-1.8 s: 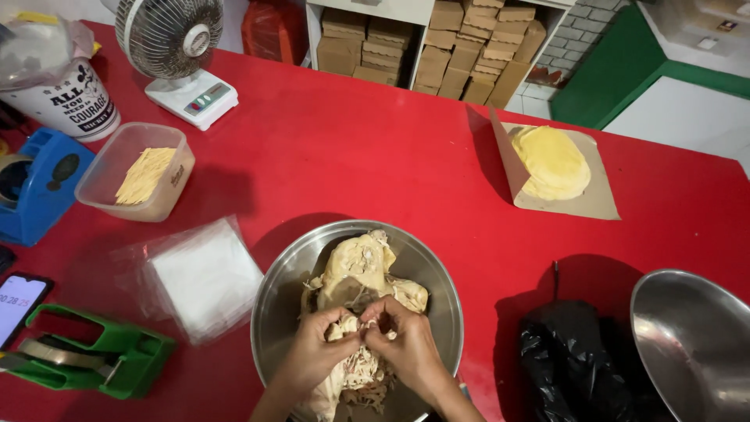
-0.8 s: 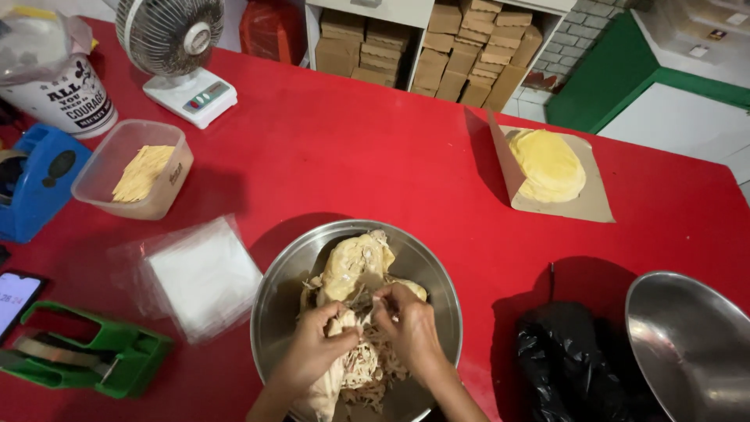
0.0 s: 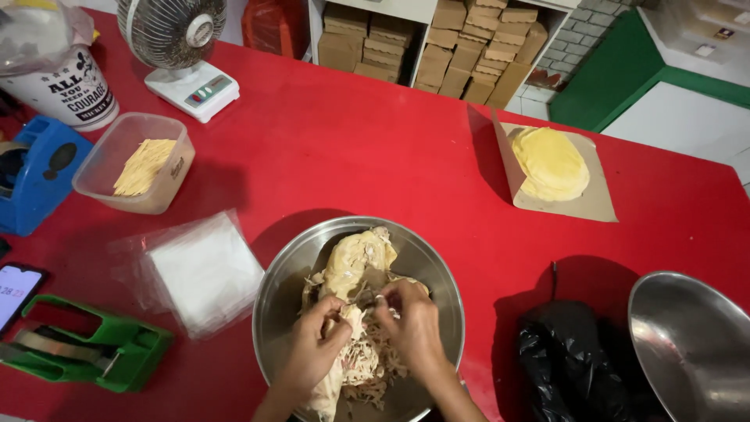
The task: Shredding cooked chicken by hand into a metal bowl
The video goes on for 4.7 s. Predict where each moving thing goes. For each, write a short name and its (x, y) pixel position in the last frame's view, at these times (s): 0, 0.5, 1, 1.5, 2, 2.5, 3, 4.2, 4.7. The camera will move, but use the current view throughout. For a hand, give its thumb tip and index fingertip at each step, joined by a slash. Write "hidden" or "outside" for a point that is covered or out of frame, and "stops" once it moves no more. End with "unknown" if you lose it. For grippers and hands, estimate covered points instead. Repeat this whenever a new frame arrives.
small piece of cooked chicken: (348, 316) (357, 316) (363, 311) (356, 304) (348, 315) (365, 313) (360, 311) stops
left hand: (349, 325)/(353, 323) (364, 326)/(365, 319) (364, 323)/(367, 318) (363, 312)/(367, 289) (351, 321)/(359, 316) (374, 322)/(373, 319) (366, 317)/(368, 316) (358, 313)/(368, 309) (357, 313)/(366, 311)
right hand: (386, 297)/(385, 299) (374, 321)/(377, 314) (367, 322)/(373, 313) (368, 315)/(366, 306) (392, 290)/(394, 291) (379, 320)/(382, 311) (375, 316)/(374, 308) (371, 311)/(370, 301) (369, 311)/(371, 301)

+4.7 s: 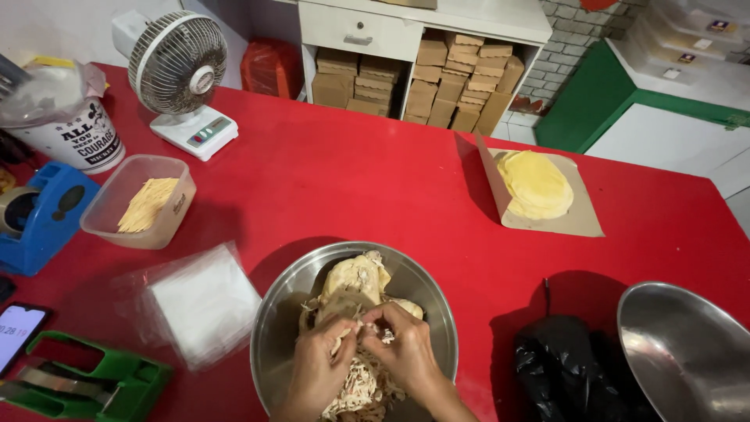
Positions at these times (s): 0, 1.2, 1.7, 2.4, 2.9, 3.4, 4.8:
small piece of cooked chicken: (350, 331) (355, 325) (359, 319) (354, 318) (360, 318) (363, 316) (356, 307)
left hand: (352, 334)/(361, 331) (355, 333)/(364, 326) (367, 336)/(360, 332) (364, 324)/(368, 313) (361, 324)/(366, 319) (359, 324)/(364, 322) (362, 322)/(365, 315)
right hand: (363, 330)/(364, 321) (367, 329)/(364, 319) (377, 327)/(375, 296) (394, 309)/(381, 299) (400, 306)/(390, 293) (381, 314)/(367, 304) (370, 319)/(365, 307)

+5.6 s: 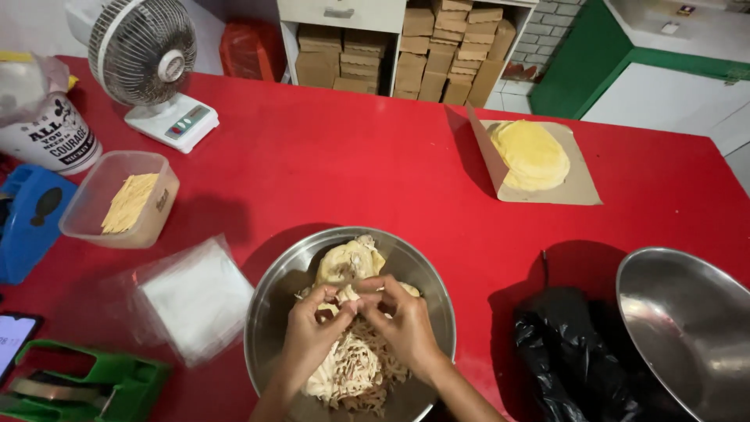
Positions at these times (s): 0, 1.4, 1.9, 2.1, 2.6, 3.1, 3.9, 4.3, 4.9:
small piece of cooked chicken: (346, 297) (347, 304) (346, 313) (347, 308) (346, 310) (351, 308) (353, 307) (361, 316) (355, 310)
left hand: (355, 304)/(354, 295) (355, 310)/(356, 306) (353, 324)/(355, 319) (354, 318)/(356, 317) (350, 317)/(355, 320) (355, 315)/(348, 308) (365, 313)/(361, 315) (366, 318)/(363, 313) (356, 320)/(356, 316)
right hand: (358, 305)/(355, 289) (361, 312)/(363, 291) (380, 288)/(378, 288) (368, 306)/(360, 303) (376, 314)/(373, 317) (368, 311)/(366, 305) (362, 309)/(362, 304) (378, 300)/(377, 296) (359, 313)/(360, 303)

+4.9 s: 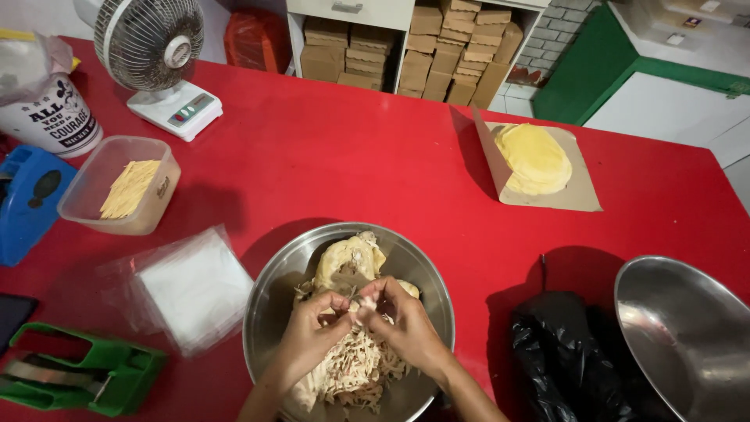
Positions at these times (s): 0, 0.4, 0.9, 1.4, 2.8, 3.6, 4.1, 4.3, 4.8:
right hand: (361, 309)/(362, 299) (376, 297)/(376, 290) (379, 301)/(379, 293) (366, 303)/(373, 294) (376, 299)/(376, 304) (361, 312)/(358, 303) (371, 304)/(365, 310) (360, 311)/(363, 306) (361, 315)/(354, 308)

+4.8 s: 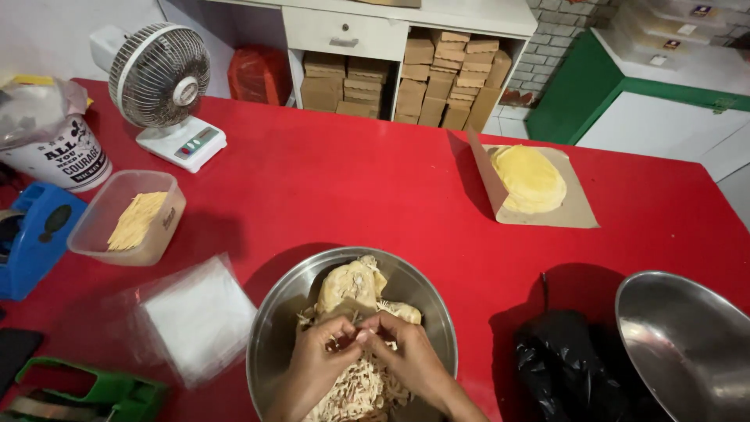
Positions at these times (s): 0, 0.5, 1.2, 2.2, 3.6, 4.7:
long chunk of cooked chicken: hidden (330, 364) (345, 340) (338, 341) (332, 340) (327, 340)
left hand: (364, 343)/(355, 347) (336, 311)/(336, 317) (350, 350)/(341, 319) (365, 345)/(360, 327) (359, 347)/(357, 323) (353, 347)/(353, 325)
right hand: (362, 339)/(355, 333) (332, 391)/(339, 365) (351, 360)/(360, 359) (374, 346)/(366, 323) (364, 340)/(363, 347) (368, 346)/(364, 338)

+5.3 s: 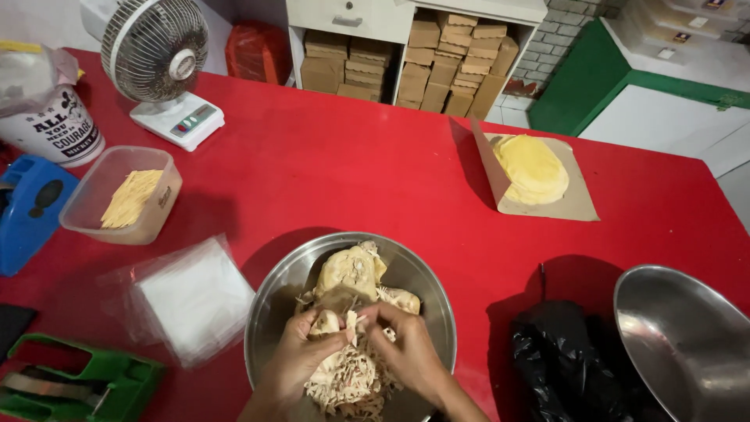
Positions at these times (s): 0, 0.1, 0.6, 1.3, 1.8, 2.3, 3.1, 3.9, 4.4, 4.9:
long chunk of cooked chicken: (327, 325) (328, 326) (324, 327) (327, 329) (335, 325) (336, 331) (330, 332) (334, 336) (336, 332) (344, 322)
left hand: (354, 333)/(353, 308) (353, 337)/(352, 309) (351, 333)/(352, 318) (356, 334)/(351, 329) (361, 331)/(365, 314) (356, 343)/(359, 336) (352, 343)/(355, 338) (356, 344)/(355, 344) (358, 339)/(359, 317) (340, 329)/(355, 295)
right hand: (372, 326)/(357, 328) (357, 335)/(351, 327) (355, 332)/(351, 326) (361, 329)/(357, 333) (359, 331)/(364, 336) (364, 322)/(365, 324) (351, 340)/(352, 327) (364, 335)/(361, 335) (363, 330)/(358, 326) (352, 328)/(362, 317)

